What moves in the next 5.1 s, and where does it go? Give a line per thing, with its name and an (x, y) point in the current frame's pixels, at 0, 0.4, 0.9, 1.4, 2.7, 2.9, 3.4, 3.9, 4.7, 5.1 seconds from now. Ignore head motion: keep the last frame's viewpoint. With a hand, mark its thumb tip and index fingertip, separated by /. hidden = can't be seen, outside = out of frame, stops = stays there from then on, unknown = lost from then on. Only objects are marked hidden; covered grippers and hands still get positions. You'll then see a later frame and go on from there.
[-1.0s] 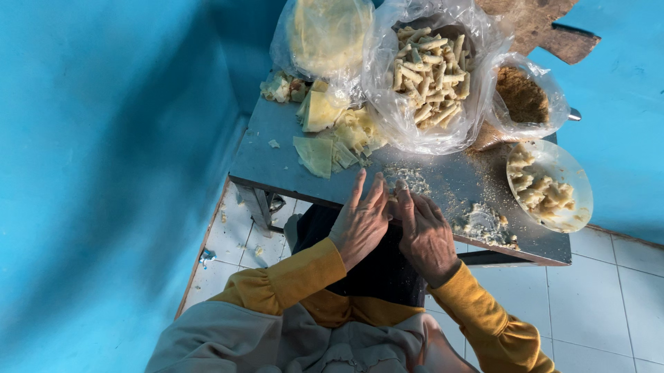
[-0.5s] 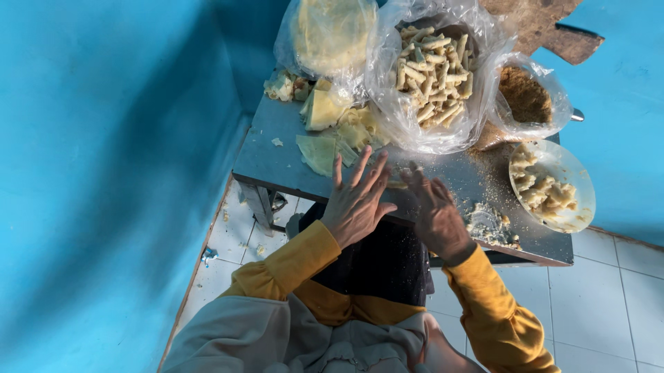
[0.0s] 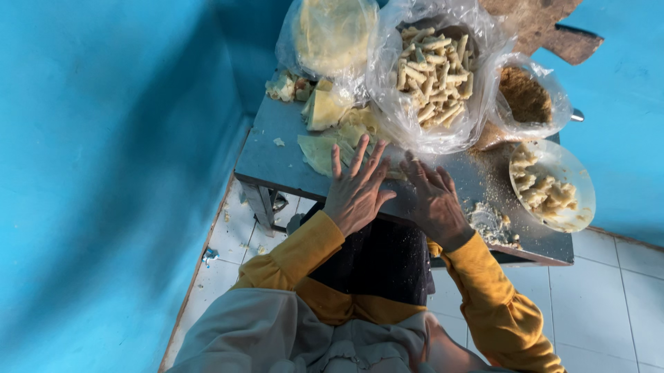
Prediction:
small rolled pastry stick: (394, 174) (393, 172) (392, 171) (393, 187) hidden hidden hidden hidden hidden hidden
thin pale yellow pastry wrapper piece: (317, 152) (317, 152) (317, 152) (317, 152) (317, 152) (318, 156) (332, 134) (400, 178) (414, 183) (419, 190)
left hand: (396, 194)/(386, 162) (380, 185)/(374, 155) (376, 181)/(375, 158) (376, 195)/(385, 181) (376, 229)/(373, 221) (371, 227)/(368, 220) (367, 217)/(365, 214) (396, 174)/(399, 169) (412, 180)/(410, 174) (409, 188)/(408, 178)
right hand: (422, 199)/(411, 159) (426, 183)/(410, 149) (400, 174)/(404, 139) (428, 192)/(433, 162) (341, 167)/(330, 134) (329, 161)/(315, 124) (323, 129)/(323, 89) (410, 185)/(419, 156) (423, 199)/(438, 171) (426, 199)/(440, 174)

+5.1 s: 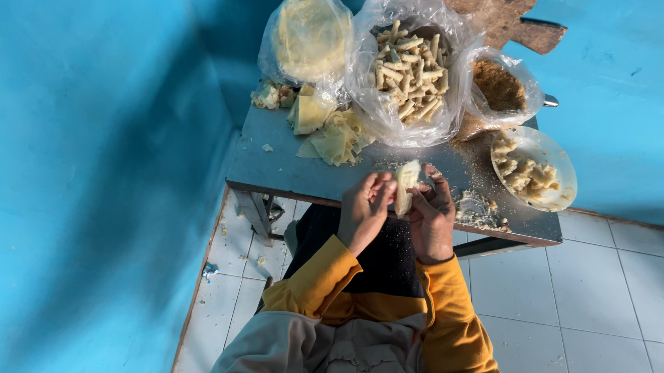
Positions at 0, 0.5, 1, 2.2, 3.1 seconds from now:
thin pale yellow pastry wrapper piece: (406, 185) (402, 192) (442, 156) (396, 196) (391, 199)
left hand: (397, 185)/(395, 176) (384, 188)/(385, 184) (316, 168)/(312, 144) (373, 217)/(385, 201) (376, 221)/(386, 210)
right hand: (414, 194)/(426, 168) (406, 205)/(416, 169) (444, 167)/(454, 136) (487, 210)/(477, 200) (411, 195)/(400, 181)

